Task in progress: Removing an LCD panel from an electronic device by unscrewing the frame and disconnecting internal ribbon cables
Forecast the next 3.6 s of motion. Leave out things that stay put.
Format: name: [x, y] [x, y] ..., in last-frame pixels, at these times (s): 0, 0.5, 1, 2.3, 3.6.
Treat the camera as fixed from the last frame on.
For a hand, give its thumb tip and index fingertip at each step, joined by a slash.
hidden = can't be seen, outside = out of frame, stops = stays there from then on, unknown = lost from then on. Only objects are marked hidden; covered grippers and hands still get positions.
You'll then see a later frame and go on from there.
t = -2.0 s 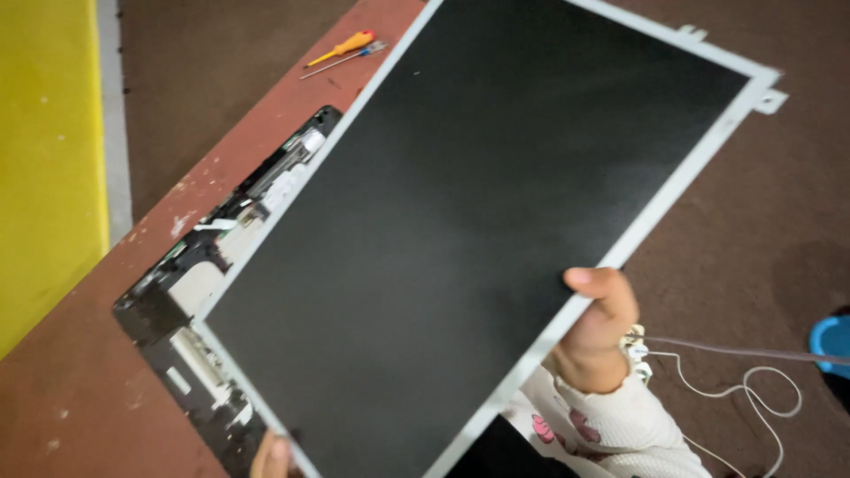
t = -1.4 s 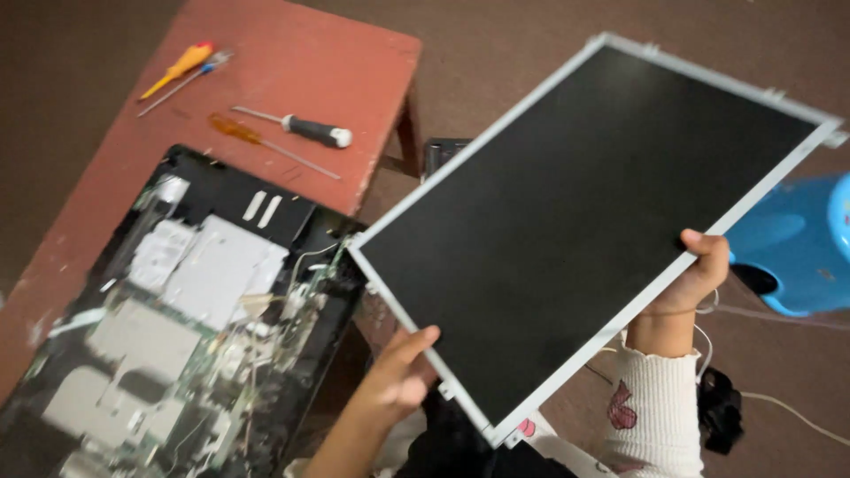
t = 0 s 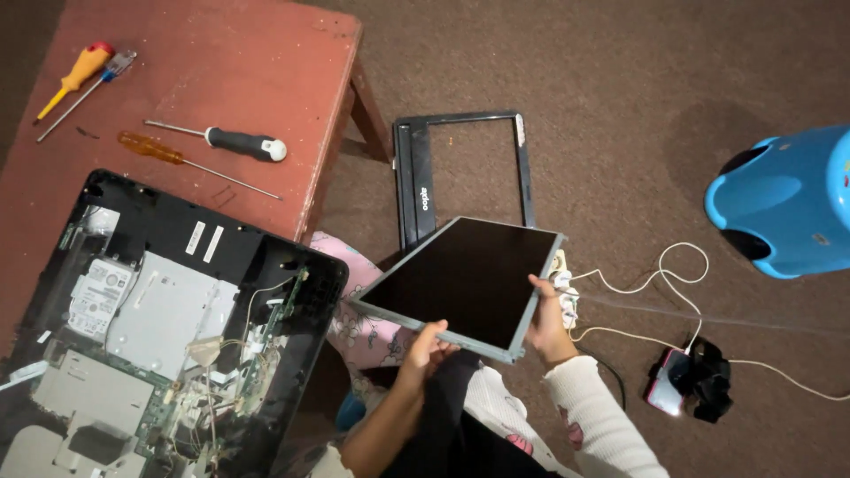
LCD panel with silver frame: [462, 283] [439, 272] [512, 176] [494, 184] [483, 203]
left hand: [447, 323]/[443, 335] [431, 304]/[419, 310] [423, 291]/[431, 262] [370, 322]/[393, 316] [388, 370]/[399, 338]
right hand: [531, 276]/[518, 275] [474, 313]/[466, 309] [541, 232]/[540, 228] [425, 236]/[424, 233] [514, 296]/[548, 303]

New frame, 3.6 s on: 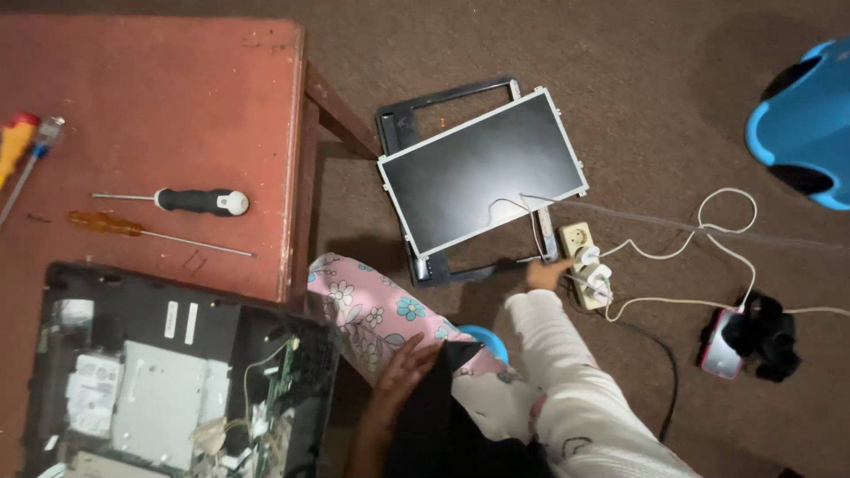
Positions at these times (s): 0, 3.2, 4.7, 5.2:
gray display cable with taped connector: [210, 445] [210, 445] outside outside
left hand: [416, 375]/[421, 339] outside outside outside
right hand: [534, 260]/[571, 259] [143, 260]/[150, 241] outside outside

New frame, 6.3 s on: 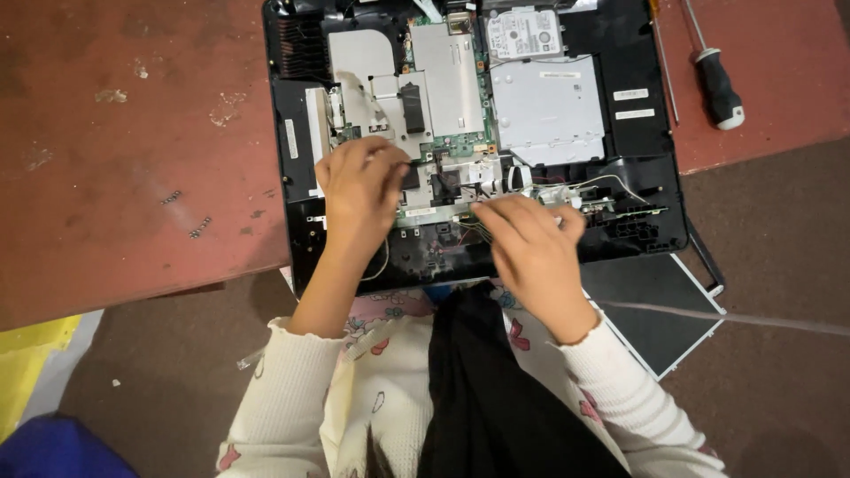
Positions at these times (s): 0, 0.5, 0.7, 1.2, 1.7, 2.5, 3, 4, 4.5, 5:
thin multicolored wire harness: [531, 219] [564, 225] [560, 225] [559, 231] stops
left hand: [410, 172]/[409, 162] [448, 221]/[447, 202] [448, 223]/[446, 202] [452, 222]/[445, 204] [456, 216]/[445, 209] [454, 223]/[446, 207] stops
right hand: [486, 229]/[471, 210] [452, 230]/[464, 215] [453, 236]/[470, 217] [461, 229]/[469, 221] [463, 229]/[472, 228] [465, 228]/[471, 233] stops

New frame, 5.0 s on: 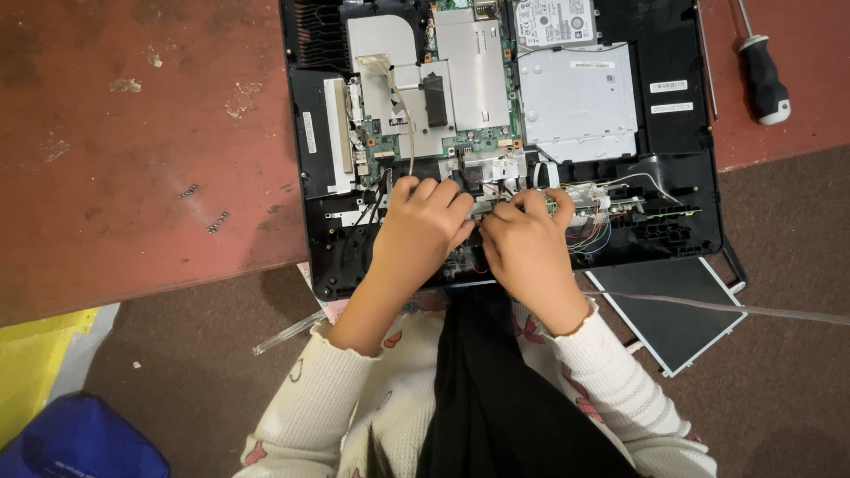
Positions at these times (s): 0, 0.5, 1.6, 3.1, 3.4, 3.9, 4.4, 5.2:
thin multicolored wire harness: [590, 236] [586, 240] [586, 238] [582, 241] [582, 241] [584, 243] [582, 247] [679, 224]
right hand: [483, 224]/[488, 233] [477, 228]/[487, 234] [477, 224]/[484, 229] [478, 231]/[481, 230] [477, 233]/[481, 235] [480, 235]/[481, 235] [495, 225]/[493, 221] [624, 182]/[635, 189]

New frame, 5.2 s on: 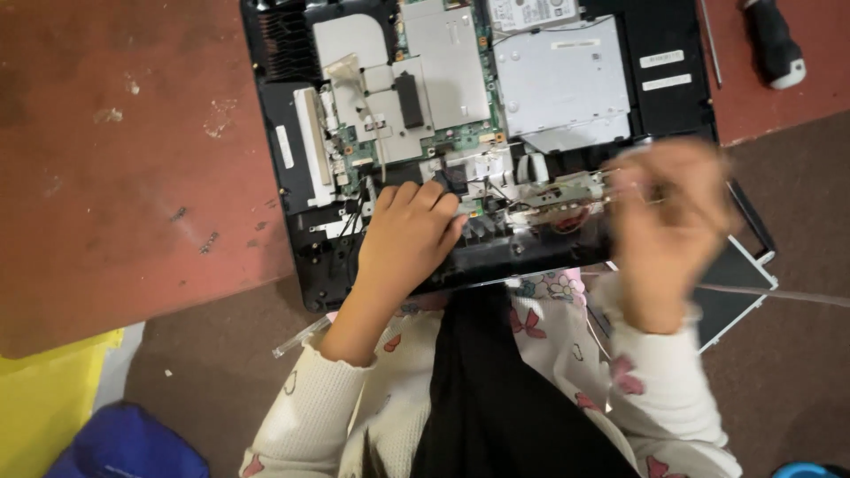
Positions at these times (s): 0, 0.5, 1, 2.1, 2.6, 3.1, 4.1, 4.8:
thin multicolored wire harness: [677, 206] [815, 275] outside [783, 358] [768, 331] [729, 283] [676, 258] [676, 258]
left hand: [460, 214]/[445, 212] [473, 218]/[457, 208] [470, 219]/[463, 210] [437, 213]/[433, 199] [433, 216]/[424, 204] [436, 215]/[430, 202] [477, 215]/[464, 203] [501, 227]/[487, 216]

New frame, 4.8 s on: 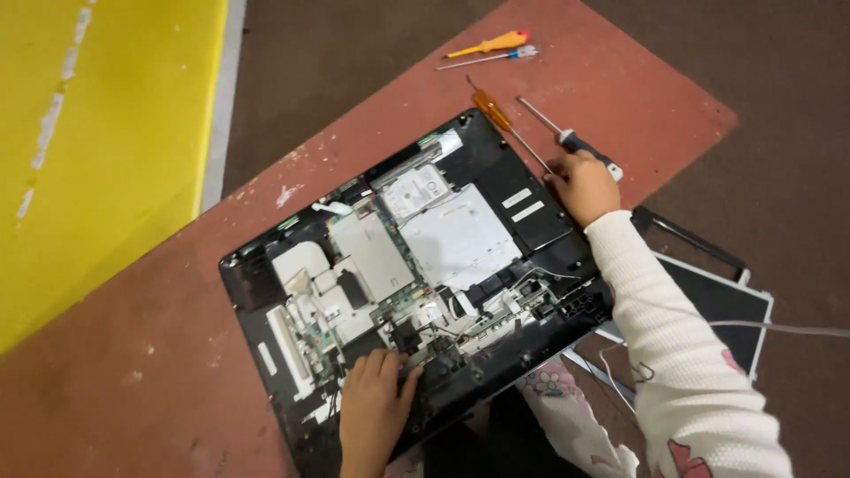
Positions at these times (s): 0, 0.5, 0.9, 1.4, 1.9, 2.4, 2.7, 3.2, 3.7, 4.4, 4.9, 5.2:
screwdriver with translucent amber handle: [514, 131] [514, 140] [540, 141] [396, 235] [361, 296] [471, 186] [417, 233] [419, 228] [532, 163] [517, 153] [367, 226] [367, 226]
gray display cable with taped connector: [332, 335] [332, 335] [332, 335] [332, 335] [332, 335] [332, 335] [332, 335] [308, 332] [296, 345] [262, 351] [252, 357] [281, 340]
left hand: [416, 371]/[402, 365] [408, 361]/[396, 356] [414, 357]/[395, 341] [274, 433]/[275, 426] [289, 461]/[286, 458] [307, 416]/[296, 405] [330, 396]/[310, 378] [325, 391]/[303, 364] [297, 405]/[280, 379] [280, 402]/[272, 377] [267, 401]/[262, 391] [307, 389]/[283, 367]
right hand: [553, 180]/[553, 169] [551, 187]/[557, 185] [561, 180]/[556, 186] [401, 335]/[400, 318] [345, 364]/[344, 357] [520, 244]/[497, 226] [490, 268]/[476, 254] [485, 266]/[482, 250] [601, 195]/[595, 181] [576, 200]/[577, 183] [458, 237]/[443, 211] [331, 317]/[319, 318]

